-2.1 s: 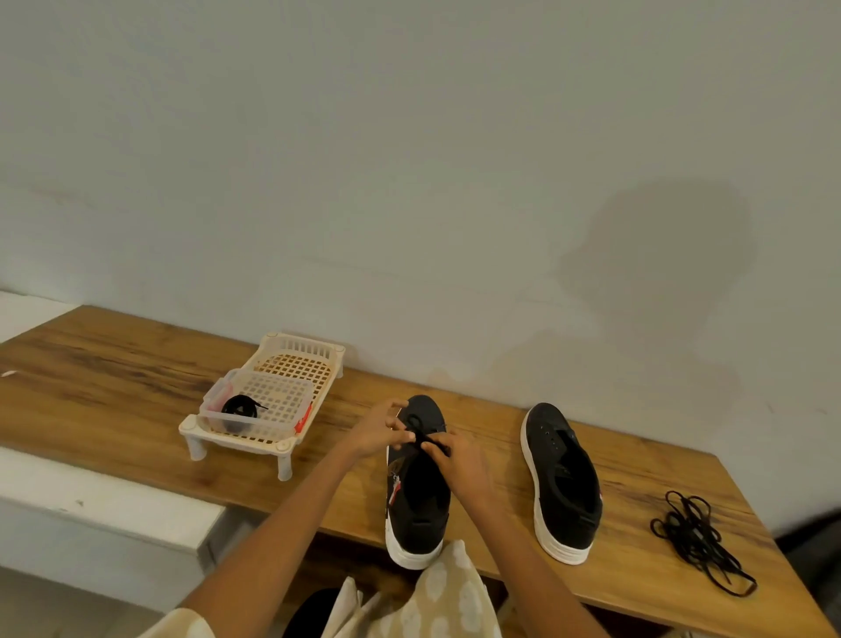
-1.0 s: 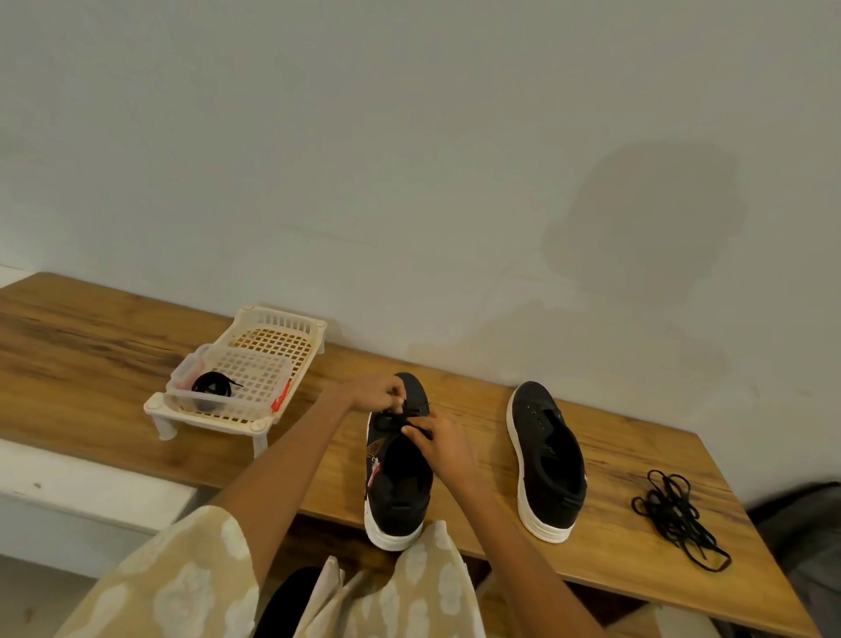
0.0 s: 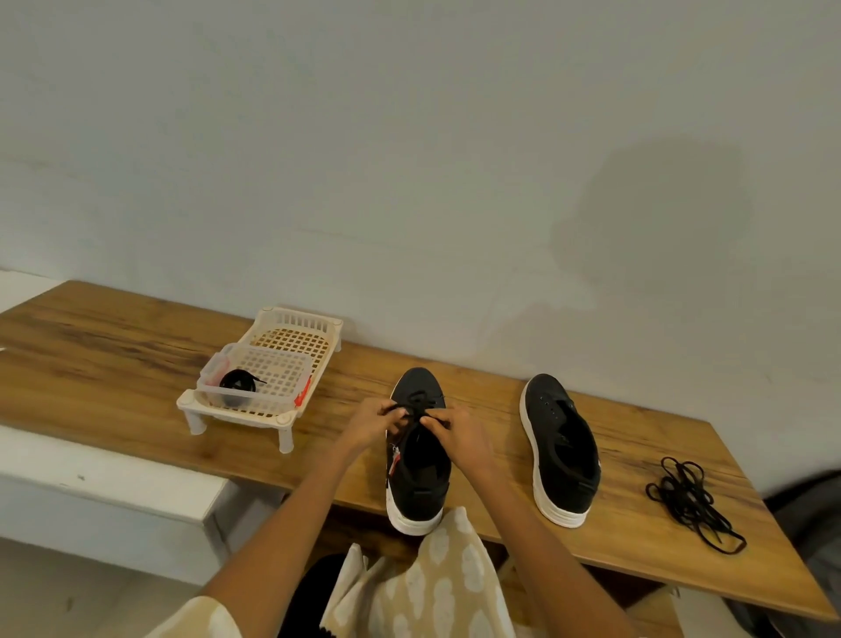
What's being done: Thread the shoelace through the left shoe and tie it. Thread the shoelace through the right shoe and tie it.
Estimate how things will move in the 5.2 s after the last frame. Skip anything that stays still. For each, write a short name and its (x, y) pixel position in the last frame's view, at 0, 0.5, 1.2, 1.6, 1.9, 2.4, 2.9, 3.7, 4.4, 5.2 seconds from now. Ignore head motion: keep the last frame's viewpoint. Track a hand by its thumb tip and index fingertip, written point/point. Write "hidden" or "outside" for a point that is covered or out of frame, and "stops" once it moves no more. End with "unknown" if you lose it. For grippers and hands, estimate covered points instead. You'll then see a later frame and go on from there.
black sneaker with white sole: (417, 454) (418, 455) (417, 455) (419, 455) (419, 454) (419, 454) (419, 454) (418, 452) (393, 409) (395, 397)
black shoelace: (415, 409) (420, 412) (417, 411) (424, 407) (431, 413) (427, 424) (425, 413) (397, 375) stops
left hand: (401, 413)/(409, 416) (431, 445)/(415, 422) (403, 417)/(405, 421) (419, 417)/(420, 389) (419, 411)/(419, 409) (415, 409)/(412, 414) (416, 408)/(414, 414) (421, 446)/(409, 430) (376, 393)/(377, 390) (233, 368)/(231, 365)
right hand: (423, 415)/(420, 412) (424, 414)/(418, 415) (423, 416)/(422, 410) (430, 415)/(437, 396) (457, 420)/(452, 425) (449, 420)/(446, 429) (434, 417)/(432, 428) (422, 448)/(437, 442) (409, 396)/(418, 397) (267, 374)/(251, 358)

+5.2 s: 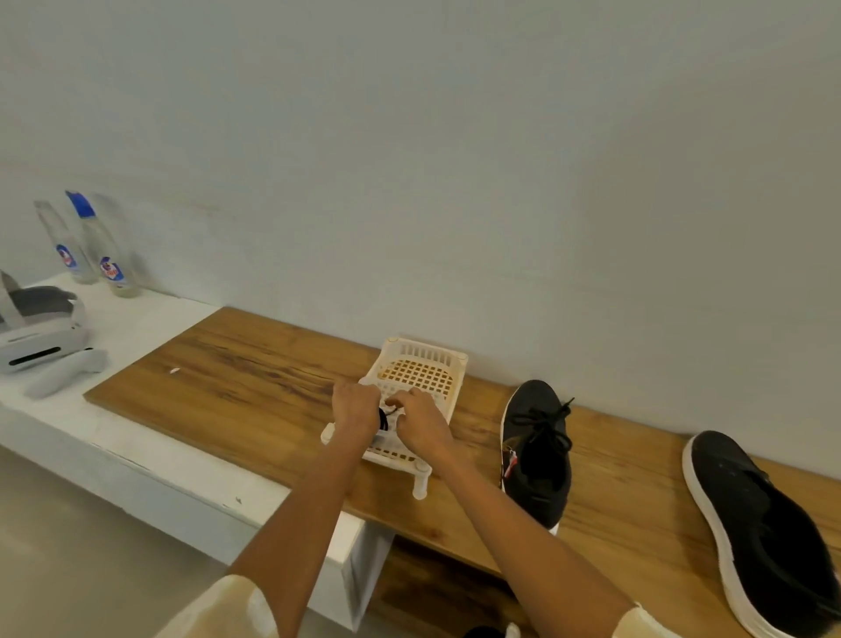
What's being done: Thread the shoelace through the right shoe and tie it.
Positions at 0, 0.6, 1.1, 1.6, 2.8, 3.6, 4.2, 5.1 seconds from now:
black shoelace: (382, 418) (389, 413) (521, 377) (735, 422) outside outside outside outside
left hand: (370, 404)/(367, 400) (390, 396)/(385, 394) (565, 299)/(579, 312) (673, 254)/(696, 259) outside outside outside outside/(840, 523)
right hand: (405, 414)/(389, 395) (420, 411)/(411, 382) (549, 336)/(529, 344) (729, 470)/(723, 481) outside outside outside outside/(833, 583)

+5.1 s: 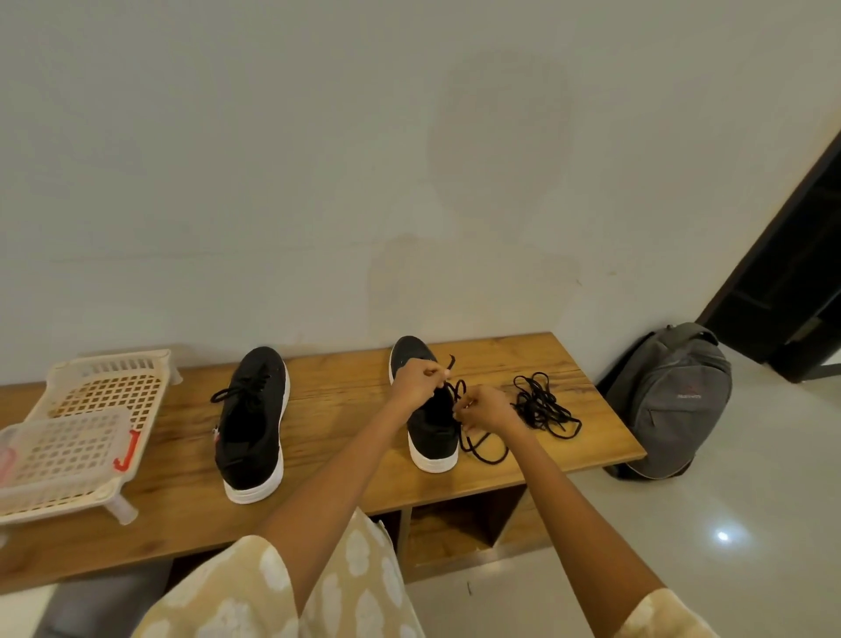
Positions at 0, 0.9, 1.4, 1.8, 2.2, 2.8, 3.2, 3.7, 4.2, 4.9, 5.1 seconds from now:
black sneaker with white sole: (427, 410) (427, 410) (413, 405) (336, 432) (332, 437) (347, 447) stops
black shoelace: (470, 428) (474, 428) (479, 430) (467, 441) (468, 437) (470, 433) (470, 433) (469, 432) (467, 430) (442, 432) (443, 432)
left hand: (445, 369)/(448, 373) (456, 374)/(457, 389) (392, 397)/(391, 401) (308, 422)/(305, 428) (330, 382)/(324, 401) (367, 401)/(362, 403) (357, 400)/(369, 401) (361, 399)/(369, 396) (359, 400)/(371, 398) (352, 389)/(358, 392) (348, 385)/(354, 386)
right hand: (457, 413)/(455, 413) (473, 361)/(454, 367) (453, 389)/(441, 390) (379, 413)/(365, 423) (385, 392)/(375, 415) (382, 389)/(374, 391) (382, 391)/(380, 401) (381, 395)/(376, 403) (377, 391)/(374, 387) (366, 380)/(367, 375) (358, 388)/(362, 391)

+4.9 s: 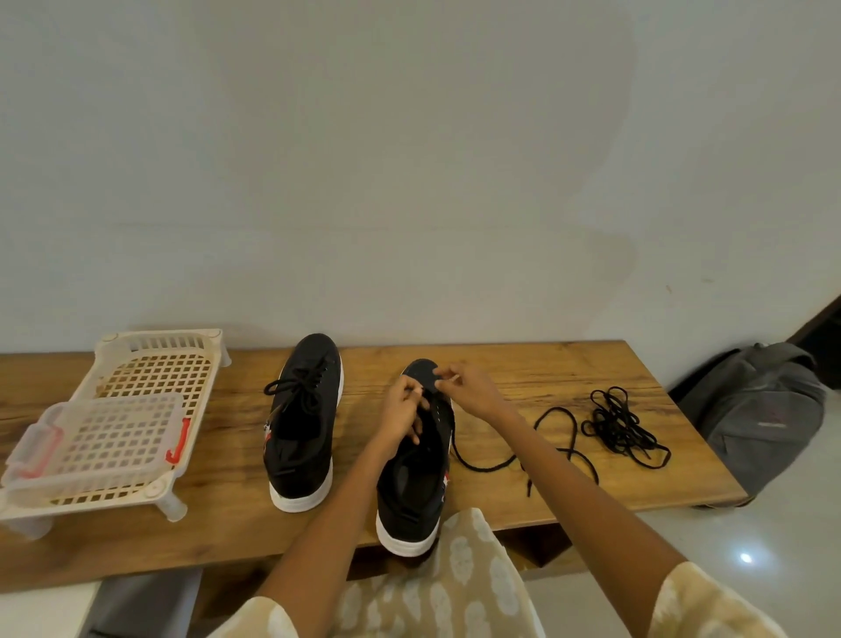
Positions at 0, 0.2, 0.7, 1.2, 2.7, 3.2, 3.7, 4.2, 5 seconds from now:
black shoelace: (519, 450) (521, 450) (498, 425) (457, 334) (537, 433) (529, 431) (532, 427) (428, 392) (387, 353)
left hand: (418, 390)/(424, 394) (414, 386)/(420, 387) (434, 376)/(436, 377) (460, 241)/(463, 244) (377, 399)/(379, 398) (381, 396)/(383, 392) (384, 391)/(390, 397) (389, 340)/(387, 329) (366, 283)/(359, 271)
right hand: (435, 383)/(433, 376) (426, 391)/(428, 393) (451, 208)/(449, 215) (453, 296)/(451, 305) (402, 391)/(400, 396) (393, 386)/(392, 392) (404, 386)/(400, 386) (400, 284)/(400, 286) (421, 305)/(414, 303)

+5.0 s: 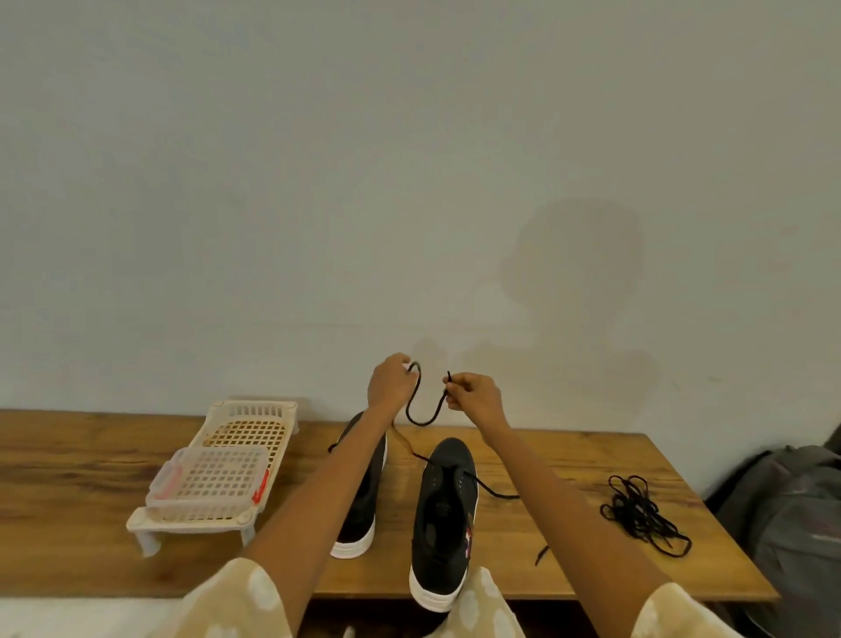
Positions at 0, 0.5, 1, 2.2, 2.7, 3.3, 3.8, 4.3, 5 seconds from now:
black shoelace: (426, 421) (459, 467) (486, 430) (486, 338) (482, 349) (476, 481) (476, 505) stops
left hand: (413, 367)/(408, 359) (447, 408)/(451, 413) (453, 377)/(456, 383) (490, 298)/(501, 311) (454, 308)/(462, 318) (456, 425)/(462, 420) (419, 428)/(430, 422) (442, 432)/(437, 417) (422, 436)/(413, 419)
right hand: (452, 384)/(447, 384) (467, 430)/(471, 417) (488, 390)/(487, 400) (503, 222)/(495, 225) (508, 313)/(500, 306) (456, 430)/(452, 439) (516, 498)/(513, 501) (435, 448)/(436, 451) (440, 429)/(436, 435)

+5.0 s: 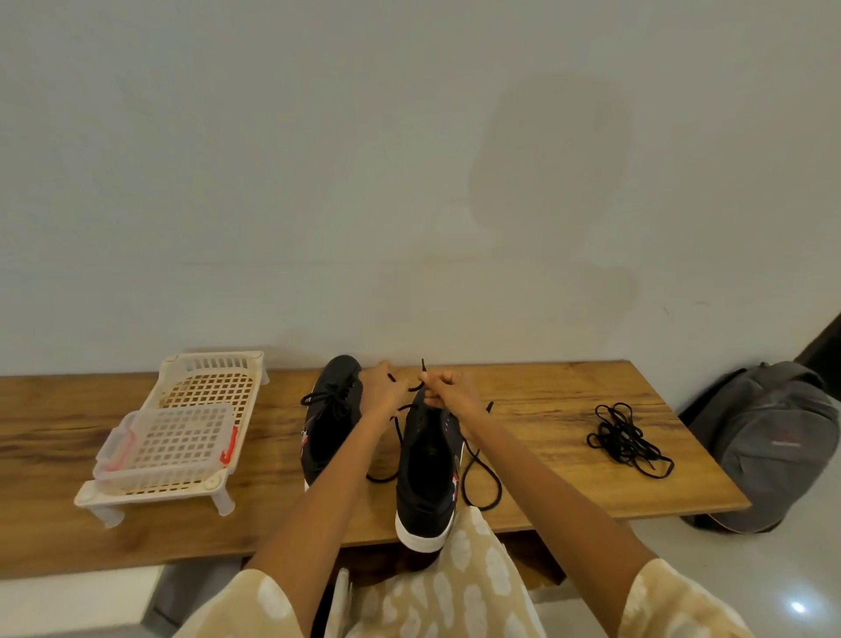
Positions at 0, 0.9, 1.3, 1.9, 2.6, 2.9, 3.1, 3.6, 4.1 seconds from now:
black shoelace: (467, 454) (471, 455) (471, 458) (468, 444) (467, 414) (459, 393) (455, 397) (474, 417) (476, 464)
left hand: (403, 381)/(392, 363) (444, 418)/(448, 419) (449, 419)/(451, 419) (440, 415)/(457, 407) (485, 303)/(489, 304) (440, 303)/(447, 304) (431, 300)/(438, 304) (466, 378)/(468, 372) (429, 431)/(425, 429)
right hand: (423, 374)/(419, 380) (461, 422)/(458, 430) (466, 427)/(454, 428) (475, 391)/(468, 399) (463, 376)/(450, 380) (462, 331)/(445, 335) (446, 363)/(434, 369) (503, 308)/(490, 311) (463, 414)/(462, 421)

